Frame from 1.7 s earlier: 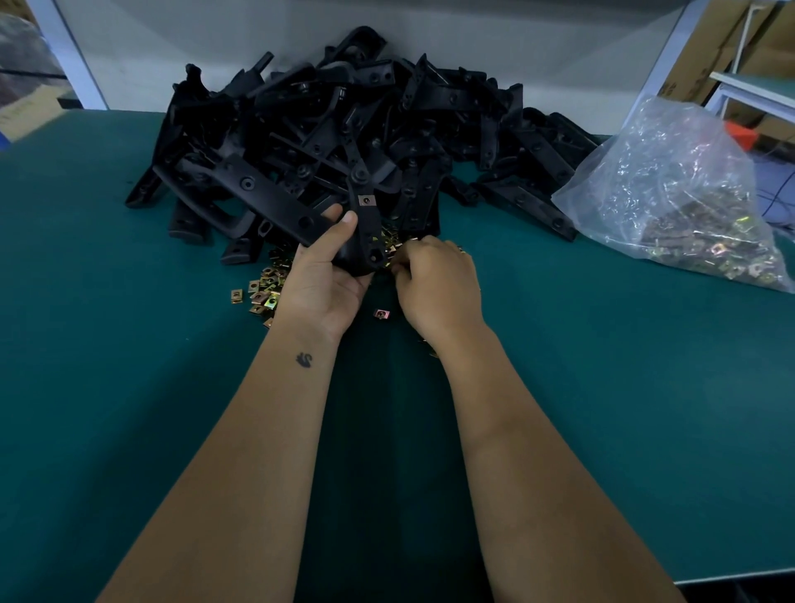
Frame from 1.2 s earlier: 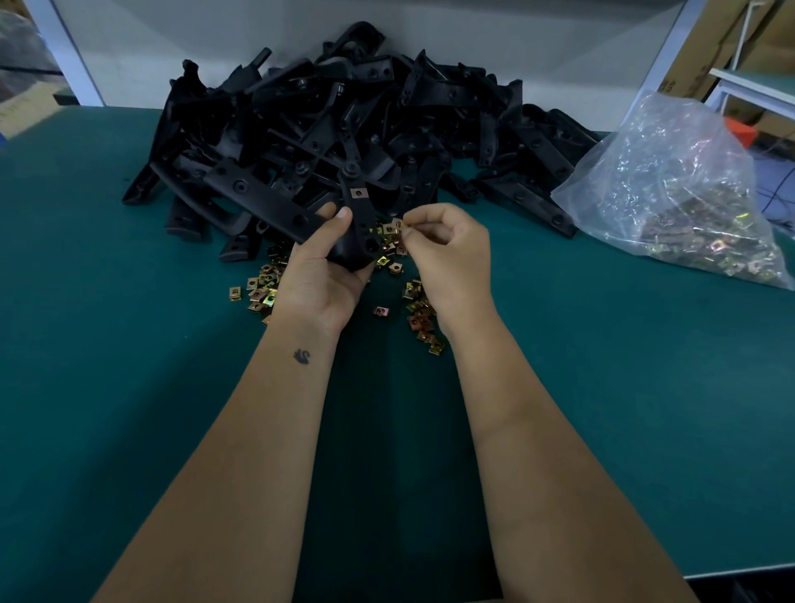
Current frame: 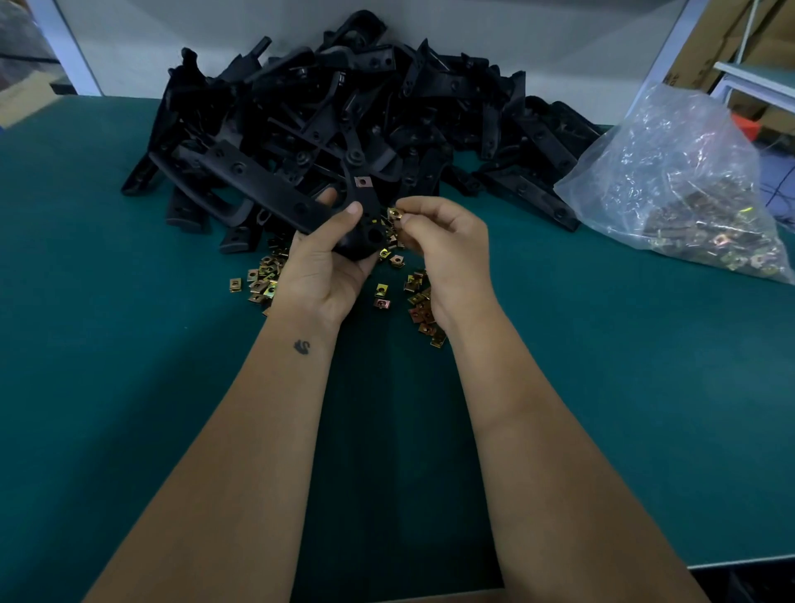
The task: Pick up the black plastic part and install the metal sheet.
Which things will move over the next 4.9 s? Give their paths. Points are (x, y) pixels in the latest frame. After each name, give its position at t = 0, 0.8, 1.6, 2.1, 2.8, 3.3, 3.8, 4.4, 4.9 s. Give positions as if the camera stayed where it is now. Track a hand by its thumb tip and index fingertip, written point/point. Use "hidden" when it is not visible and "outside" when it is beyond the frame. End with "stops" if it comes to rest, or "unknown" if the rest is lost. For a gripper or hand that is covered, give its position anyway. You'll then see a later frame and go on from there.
black plastic bracket: (311, 214) (314, 210) (323, 207) (336, 212) (324, 207) (323, 210) (322, 212) (326, 211) (340, 211)
brass metal clip: (394, 215) (387, 214) (389, 220) hidden hidden (393, 208) (390, 212) (387, 212) (404, 192)
left hand: (362, 211)/(344, 194) (364, 209)/(342, 182) (369, 208)/(354, 185) (381, 221)/(364, 198) (362, 214)/(354, 181) (364, 220)/(352, 189) (362, 219)/(351, 187) (363, 219)/(359, 188) (342, 205)/(340, 182)
right hand: (402, 222)/(395, 206) (387, 221)/(385, 212) (386, 219)/(391, 198) (385, 235)/(392, 209) (386, 206)/(395, 200) (375, 213)/(388, 219) (374, 216)/(386, 226) (372, 216)/(389, 221) (391, 199)/(397, 196)

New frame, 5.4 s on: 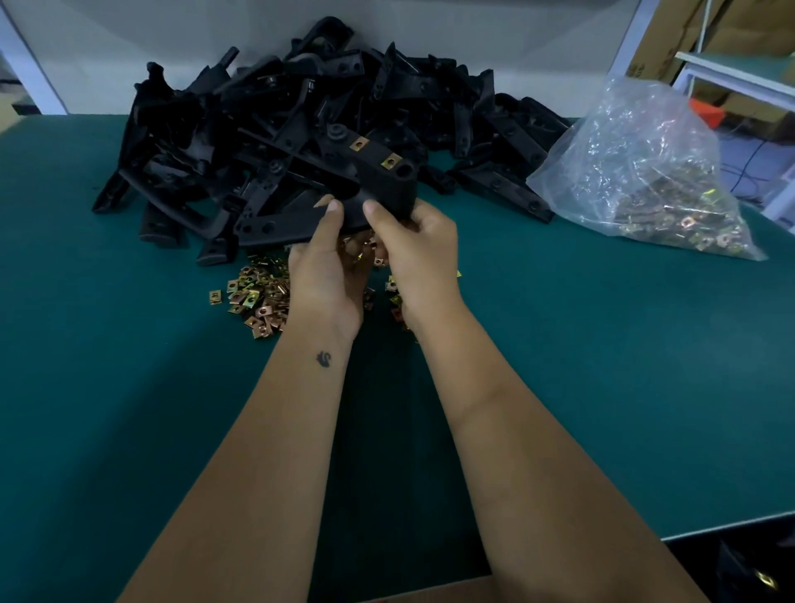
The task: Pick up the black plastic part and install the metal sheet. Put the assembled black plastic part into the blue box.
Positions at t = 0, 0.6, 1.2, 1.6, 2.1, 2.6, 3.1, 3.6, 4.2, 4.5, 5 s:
black plastic bracket: (348, 205) (720, 249) outside outside hidden hidden hidden hidden hidden hidden hidden
black plastic bracket: hidden hidden hidden hidden hidden hidden hidden hidden hidden (492, 170) (336, 170)
black plastic bracket: (402, 189) (402, 189) (402, 189) (402, 189) (402, 189) (402, 189) (403, 181) (428, 174) (422, 179) (435, 169) (435, 169)
brass metal clip: (390, 162) outside hidden hidden hidden hidden hidden hidden hidden hidden hidden
left hand: (340, 206)/(340, 206) (733, 259)/(737, 250) outside outside outside (438, 230)/(464, 236) (378, 237)/(395, 240) (373, 240)/(395, 238) (379, 242)/(402, 240) (379, 242)/(402, 239) (348, 188)/(354, 190)
right hand: (368, 210)/(368, 216) (741, 262)/(727, 255) outside outside outside (518, 211)/(502, 205) (403, 212)/(392, 194) (456, 206)/(475, 198) (464, 232)/(449, 215) (536, 213)/(528, 192) (427, 215)/(419, 193)

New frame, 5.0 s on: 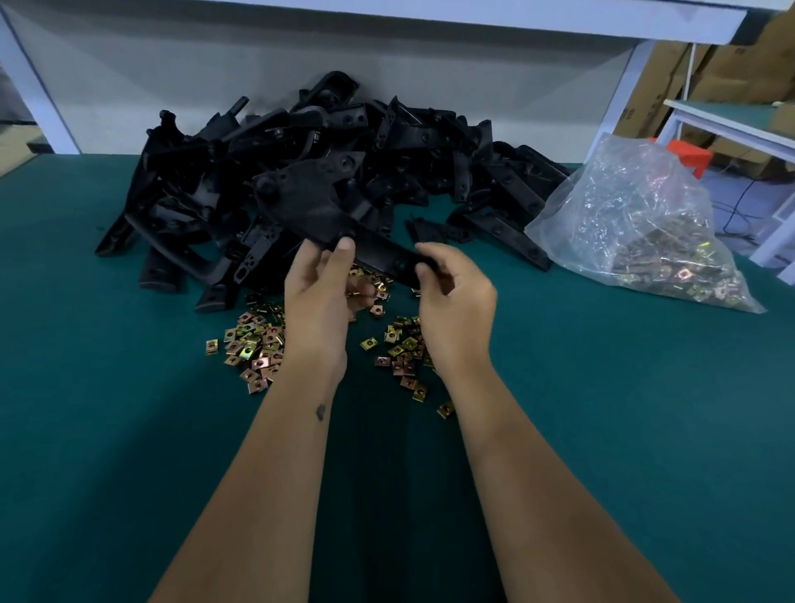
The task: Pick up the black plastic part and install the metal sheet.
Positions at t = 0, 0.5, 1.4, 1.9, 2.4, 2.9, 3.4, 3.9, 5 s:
black plastic bracket: (335, 224) (399, 263) (319, 249) (320, 253) (310, 258) (313, 262) (316, 251) stops
left hand: (346, 242)/(353, 245) (405, 310)/(419, 258) (350, 259)/(320, 223) (349, 259)/(341, 231) (337, 261)/(334, 236) (337, 271)/(320, 251) (332, 287)/(370, 253) (371, 263)/(385, 270) (368, 275)/(380, 267)
right hand: (425, 266)/(417, 244) (472, 267)/(464, 242) (455, 272)/(445, 251) (436, 295)/(431, 301) (390, 269)/(383, 266) (394, 280)/(390, 263) (390, 276)/(388, 261) (381, 279)/(376, 265) (385, 281)/(383, 265)

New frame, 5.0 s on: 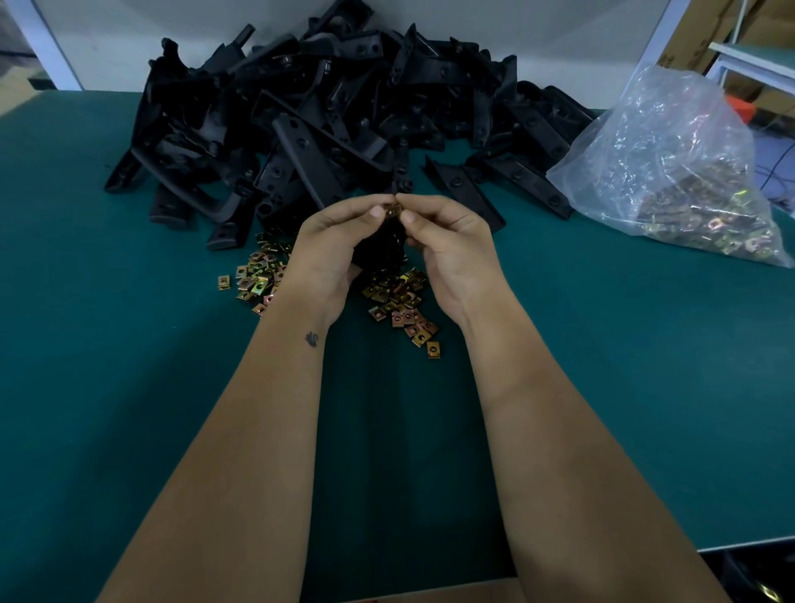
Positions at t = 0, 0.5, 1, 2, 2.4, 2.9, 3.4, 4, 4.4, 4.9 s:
black plastic bracket: (333, 187) (330, 189) (325, 189) (320, 181) (316, 185) (321, 189) (327, 182) (323, 185) (317, 184) (313, 184)
brass metal clip: (391, 210) (391, 202) (383, 206) hidden hidden hidden (496, 248) stops
brass metal clip: hidden hidden hidden (429, 235) (429, 235) (424, 203) (394, 199) (379, 202) (443, 231) hidden
left hand: (381, 211)/(394, 204) (383, 206)/(393, 206) (376, 212)/(380, 210) (359, 199)/(360, 175) (351, 195)/(347, 172) (375, 207)/(373, 186) (383, 196)/(396, 201) (372, 198)/(385, 207) (359, 196)/(361, 183) (337, 195)/(348, 182)
right hand: (399, 219)/(397, 201) (403, 213)/(394, 195) (381, 214)/(385, 193) (454, 197)/(442, 195) (442, 234)/(431, 211) (414, 210)/(424, 195) (384, 215)/(389, 185) (380, 214)/(382, 206) (448, 230)/(451, 220) (398, 256)/(397, 253)

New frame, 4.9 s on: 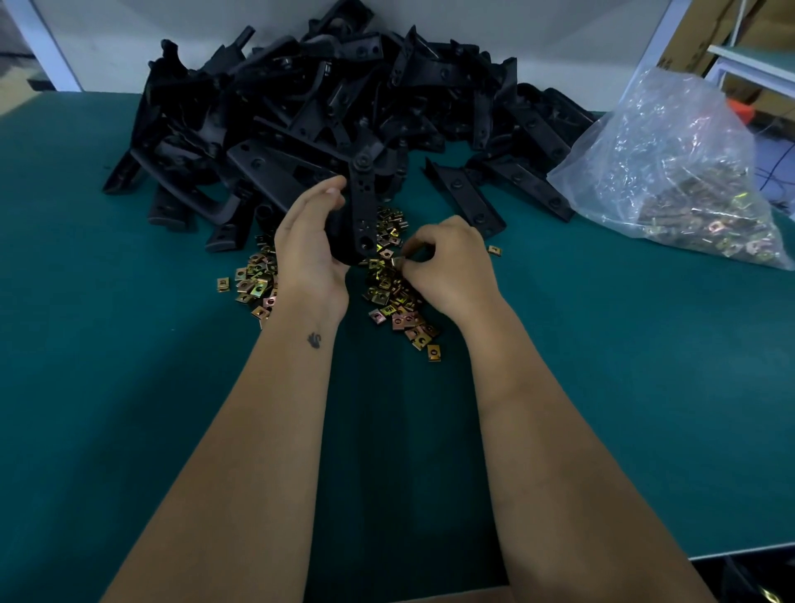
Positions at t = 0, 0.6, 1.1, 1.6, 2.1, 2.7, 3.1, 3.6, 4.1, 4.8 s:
black plastic bracket: (313, 187) (324, 185) (325, 186) (330, 188) (323, 185) (325, 188) (333, 188) (335, 189) (335, 189) (344, 186)
brass metal clip: (399, 262) (392, 203) (393, 203) (395, 208) (413, 206) (410, 197) (405, 198) (405, 199) (406, 204) (414, 208)
left hand: (337, 197)/(348, 184) (381, 199)/(396, 201) (383, 202)/(402, 209) (384, 206)/(396, 214) (358, 204)/(383, 212) (367, 201)/(371, 189) (376, 204)/(381, 191) (376, 205)/(382, 191) (382, 208)/(388, 193) (393, 211)/(397, 197)
right hand: (398, 258)/(397, 256) (401, 213)/(390, 192) (404, 208)/(397, 194) (403, 213)/(400, 198) (420, 217)/(414, 209) (414, 210)/(411, 196) (410, 209)/(414, 195) (406, 210)/(408, 199) (405, 210)/(410, 201) (410, 216)/(437, 213)

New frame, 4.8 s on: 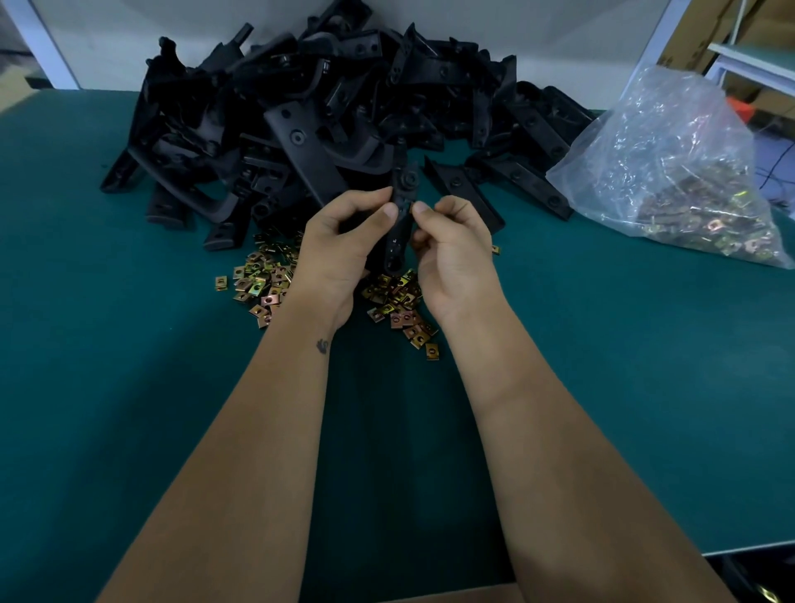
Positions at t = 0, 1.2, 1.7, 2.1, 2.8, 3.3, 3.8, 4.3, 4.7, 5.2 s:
black plastic bracket: (342, 184) (347, 180) (313, 179) (303, 179) (325, 186) (320, 183) (327, 182) (339, 177) stops
brass metal clip: (412, 206) (409, 199) (366, 180) (358, 180) (377, 170) (371, 160) (377, 165) (389, 167) (391, 167) (398, 169)
brass metal clip: hidden hidden hidden (396, 237) (400, 199) (405, 203) (400, 201) (396, 208) (394, 210) (400, 214)
left hand: (392, 210)/(395, 195) (394, 206)/(400, 190) (352, 191)/(352, 177) (347, 191)/(346, 178) (363, 210)/(368, 181) (369, 214)/(363, 165) (368, 215)/(370, 164) (370, 211)/(376, 166) (370, 213)/(378, 170) (379, 214)/(381, 175)
right hand: (409, 214)/(435, 211) (414, 198)/(423, 192) (384, 259)/(391, 264) (394, 242)/(395, 233) (399, 216)/(399, 192) (409, 206)/(402, 196) (396, 213)/(397, 202) (396, 218)/(396, 210) (391, 218)/(390, 214) (395, 217)/(396, 219)

